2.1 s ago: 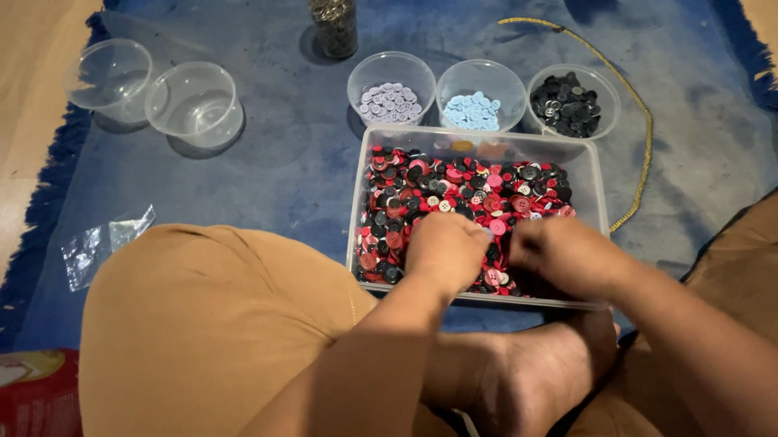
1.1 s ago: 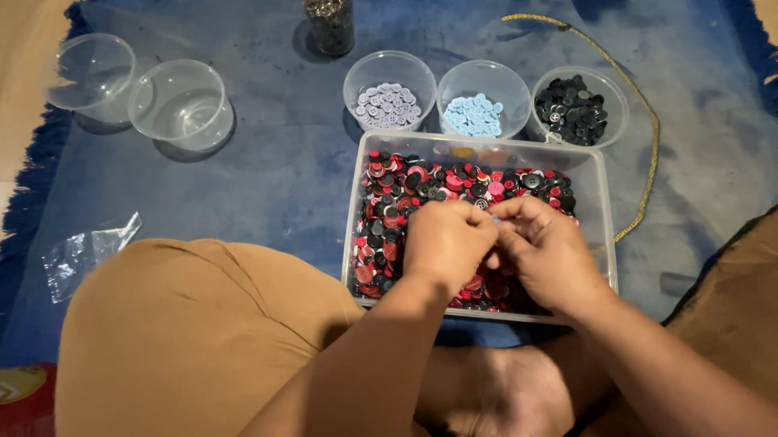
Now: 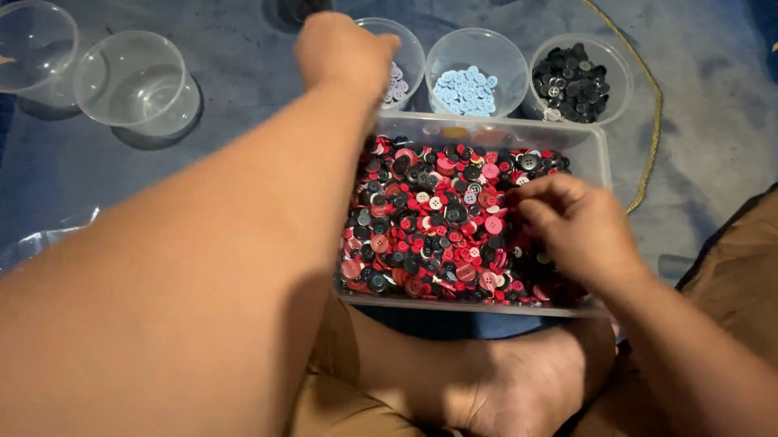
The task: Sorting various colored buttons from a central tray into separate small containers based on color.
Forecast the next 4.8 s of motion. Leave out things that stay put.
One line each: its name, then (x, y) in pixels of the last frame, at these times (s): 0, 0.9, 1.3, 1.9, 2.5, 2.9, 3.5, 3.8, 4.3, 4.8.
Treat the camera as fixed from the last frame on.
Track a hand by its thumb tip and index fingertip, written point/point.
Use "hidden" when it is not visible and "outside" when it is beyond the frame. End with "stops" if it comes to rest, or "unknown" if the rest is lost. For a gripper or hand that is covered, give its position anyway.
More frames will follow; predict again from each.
left hand: (385, 41)/(352, 52) (457, 186)/(459, 195) (470, 191)/(473, 204) (472, 191)/(486, 181) (453, 197)/(471, 193) (430, 152)/(437, 165) (431, 133)/(442, 141) (472, 205)/(472, 210) (478, 206)/(466, 211) (360, 74)/(369, 80)
right hand: (526, 209)/(518, 201) (516, 209)/(514, 192) (529, 198)/(523, 193) (529, 221)/(520, 211) (490, 193)/(484, 204) (490, 206)/(486, 209) (497, 236)/(497, 229) (512, 234)/(505, 223) (524, 221)/(514, 211) (444, 274)/(427, 262)

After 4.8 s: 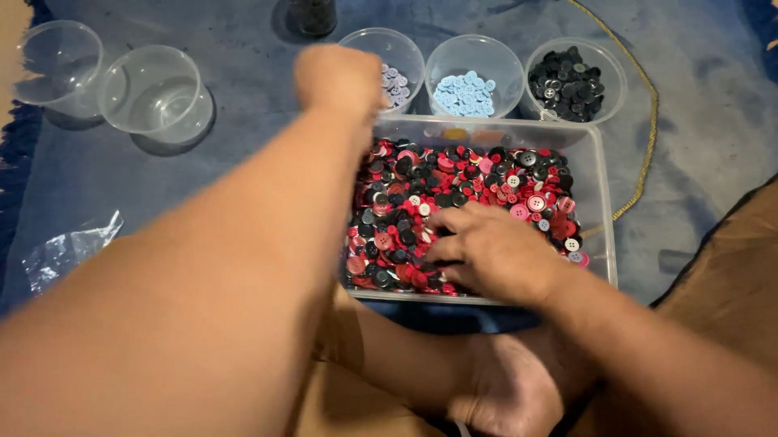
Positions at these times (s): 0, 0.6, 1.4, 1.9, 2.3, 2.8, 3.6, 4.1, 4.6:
small light blue button: hidden hidden hidden hidden (495, 228) (498, 233) (487, 232) (479, 240) hidden
left hand: (362, 72)/(371, 78) (480, 215)/(484, 215) (448, 238)/(451, 238) (439, 235)/(446, 225) (448, 242)/(460, 231) (453, 245)/(461, 243) (465, 252)/(470, 256) (456, 248)/(470, 254) (398, 139)/(404, 155)
right hand: (450, 275)/(433, 262) (579, 264)/(587, 265) (502, 264)/(488, 249) (505, 232)/(500, 224) (505, 230)/(503, 242) (504, 229)/(491, 220) (500, 237)/(489, 240) (486, 248)/(488, 251) (552, 131)/(544, 126)

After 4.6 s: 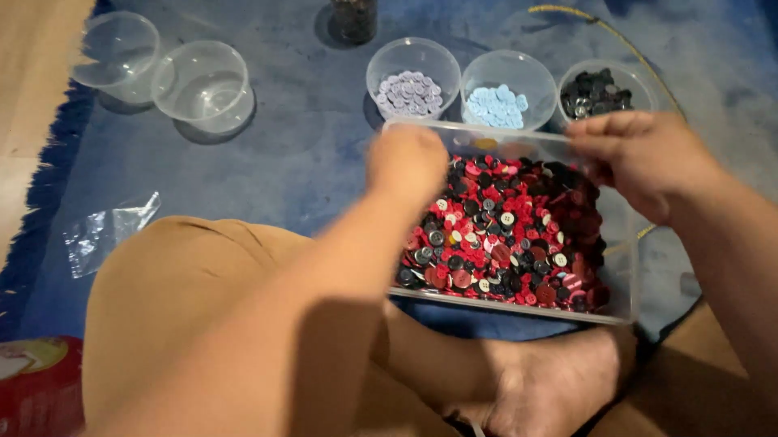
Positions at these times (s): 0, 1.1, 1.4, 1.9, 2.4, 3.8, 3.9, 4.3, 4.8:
left hand: (426, 144)/(430, 160) (522, 232)/(518, 244) (479, 223)/(482, 234) (450, 240)/(464, 238) (454, 244)/(468, 241) (480, 246)/(486, 251) (469, 206)/(472, 218) (395, 105)/(407, 94) (440, 242)/(453, 223)
right hand: (580, 143)/(572, 138) (539, 227)/(539, 240) (538, 229)/(534, 240) (540, 255)/(521, 259) (531, 224)/(521, 215) (497, 260)/(495, 263) (509, 253)/(503, 254) (557, 211)/(557, 183) (446, 279)/(437, 260)

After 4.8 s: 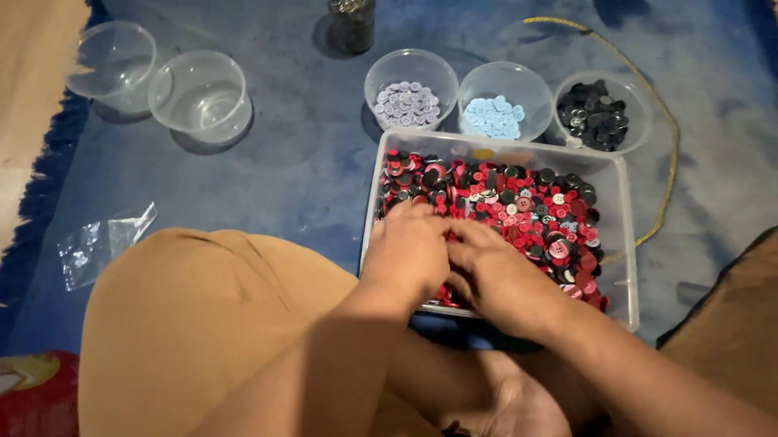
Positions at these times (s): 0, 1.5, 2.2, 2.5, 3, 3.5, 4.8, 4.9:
left hand: (436, 246)/(449, 228) (476, 273)/(472, 267) (471, 246)/(475, 235) (469, 252)/(477, 244) (453, 236)/(466, 232) (460, 249)/(477, 246) (470, 255)/(483, 252) (477, 246)/(488, 245)
right hand: (443, 282)/(433, 264) (510, 239)/(517, 238) (487, 239)/(484, 231) (501, 240)/(498, 241) (505, 215)/(506, 206) (530, 223)/(520, 225) (507, 254)/(507, 244) (508, 249)/(508, 241)

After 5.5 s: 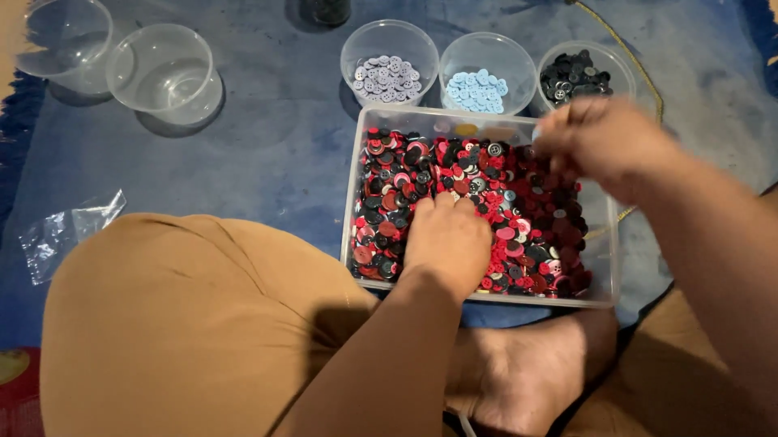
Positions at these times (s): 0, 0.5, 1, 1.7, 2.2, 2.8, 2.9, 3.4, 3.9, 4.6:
small light blue button: (509, 195) (509, 195) (504, 165) (495, 117) hidden hidden hidden hidden hidden hidden
left hand: (471, 237)/(465, 235) (452, 221)/(456, 228) (451, 226)/(463, 224) (448, 242)/(449, 241) (436, 257)/(434, 257) (453, 258)/(456, 259) (453, 259)/(454, 260) (447, 262)/(451, 258) (453, 248)/(448, 252) (447, 246)/(448, 233)
right hand: (543, 145)/(542, 136) (525, 197)/(526, 189) (519, 194)/(527, 196) (524, 113)/(517, 100) (515, 221)/(506, 211) (483, 233)/(481, 229) (484, 231)/(486, 225) (528, 146)/(523, 145) (511, 205)/(499, 194) (509, 233)/(493, 217)

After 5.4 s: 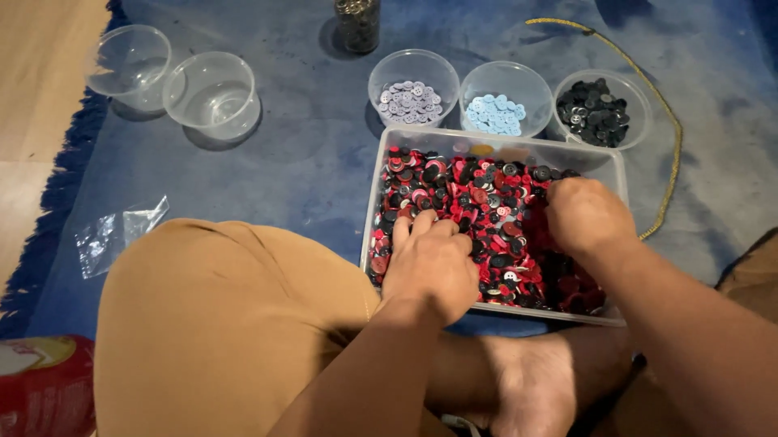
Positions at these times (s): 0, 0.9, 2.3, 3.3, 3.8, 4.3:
small lavender button: hidden hidden (519, 222) (476, 238) (470, 229) hidden
left hand: (466, 259)/(464, 259) (471, 257)/(465, 258) (490, 254)/(484, 245) (482, 254)/(475, 246) (461, 237)/(472, 227) (487, 233)/(493, 232)
right hand: (562, 210)/(555, 213) (563, 192)/(548, 183) (524, 213)/(523, 217) (486, 249)/(475, 221) (568, 223)/(564, 224) (514, 219)/(511, 223)

